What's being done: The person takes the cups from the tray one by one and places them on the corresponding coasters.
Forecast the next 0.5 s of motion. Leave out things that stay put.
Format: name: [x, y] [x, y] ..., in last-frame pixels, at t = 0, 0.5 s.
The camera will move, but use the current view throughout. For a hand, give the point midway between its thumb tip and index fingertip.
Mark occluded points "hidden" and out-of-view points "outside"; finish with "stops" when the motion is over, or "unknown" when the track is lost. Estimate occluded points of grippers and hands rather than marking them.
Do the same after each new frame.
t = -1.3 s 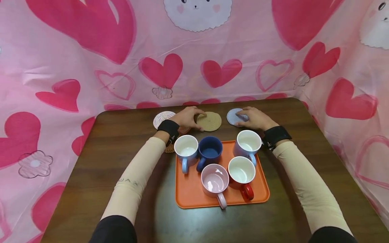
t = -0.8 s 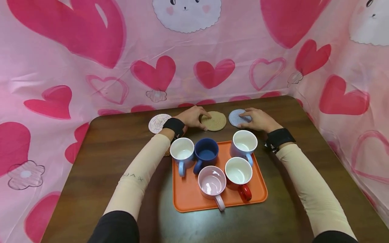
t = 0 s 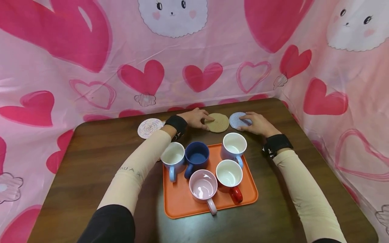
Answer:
left hand: [209, 124] [161, 122]
right hand: [238, 123] [234, 113]

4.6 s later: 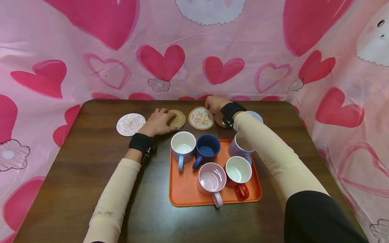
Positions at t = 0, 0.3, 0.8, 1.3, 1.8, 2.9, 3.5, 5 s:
white speckled coaster: [131, 125] [131, 125] [131, 125] [131, 125] [136, 124] [156, 120] stops
left hand: [174, 121] [175, 121] [177, 120] [150, 114] [134, 125] [154, 122] [148, 123] [187, 162]
right hand: [210, 111] [208, 111] [208, 111] [227, 103] [252, 116] [251, 120] [255, 122] [249, 155]

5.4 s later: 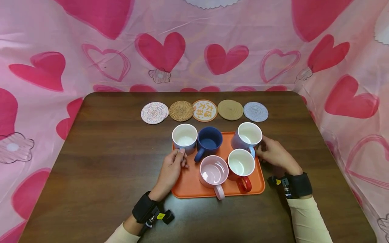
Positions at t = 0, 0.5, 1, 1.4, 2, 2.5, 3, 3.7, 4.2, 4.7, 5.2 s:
light blue mug with white interior: [185, 138] [185, 140] [185, 141] [185, 141] [184, 138] [167, 118] [151, 102] [147, 102] stops
left hand: [182, 155] [177, 157] [176, 158] [177, 157] [176, 155] [160, 136] [144, 117] [141, 112] stops

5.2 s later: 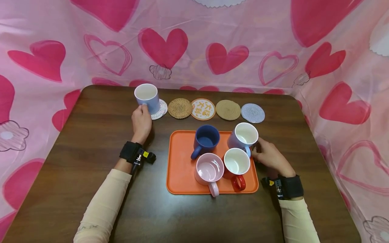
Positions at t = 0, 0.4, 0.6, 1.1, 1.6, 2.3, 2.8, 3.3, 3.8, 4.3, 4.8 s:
left hand: [142, 109] [142, 108] [143, 108] [134, 110] [137, 112] [166, 121] [189, 141] [194, 150] [191, 146] stops

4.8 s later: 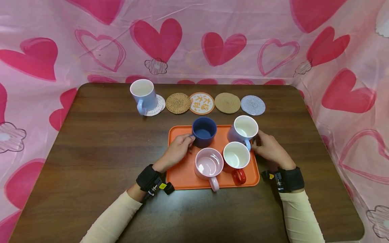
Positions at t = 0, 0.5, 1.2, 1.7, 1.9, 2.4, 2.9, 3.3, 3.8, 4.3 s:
navy blue mug: [204, 132] [204, 132] [202, 128] [198, 122] [195, 117] [185, 101] [183, 95] [179, 89] [176, 87] [175, 87]
left hand: [190, 142] [191, 143] [189, 142] [185, 136] [183, 131] [175, 116] [172, 109] [171, 101] [169, 97] [169, 98]

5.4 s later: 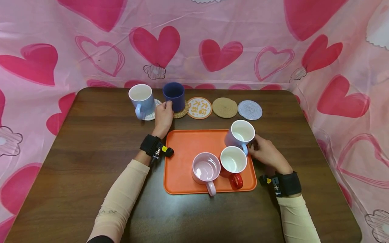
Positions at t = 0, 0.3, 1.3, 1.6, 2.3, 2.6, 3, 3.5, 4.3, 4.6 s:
left hand: [167, 106] [167, 106] [168, 107] [167, 107] [161, 112] [164, 122] [169, 131] stops

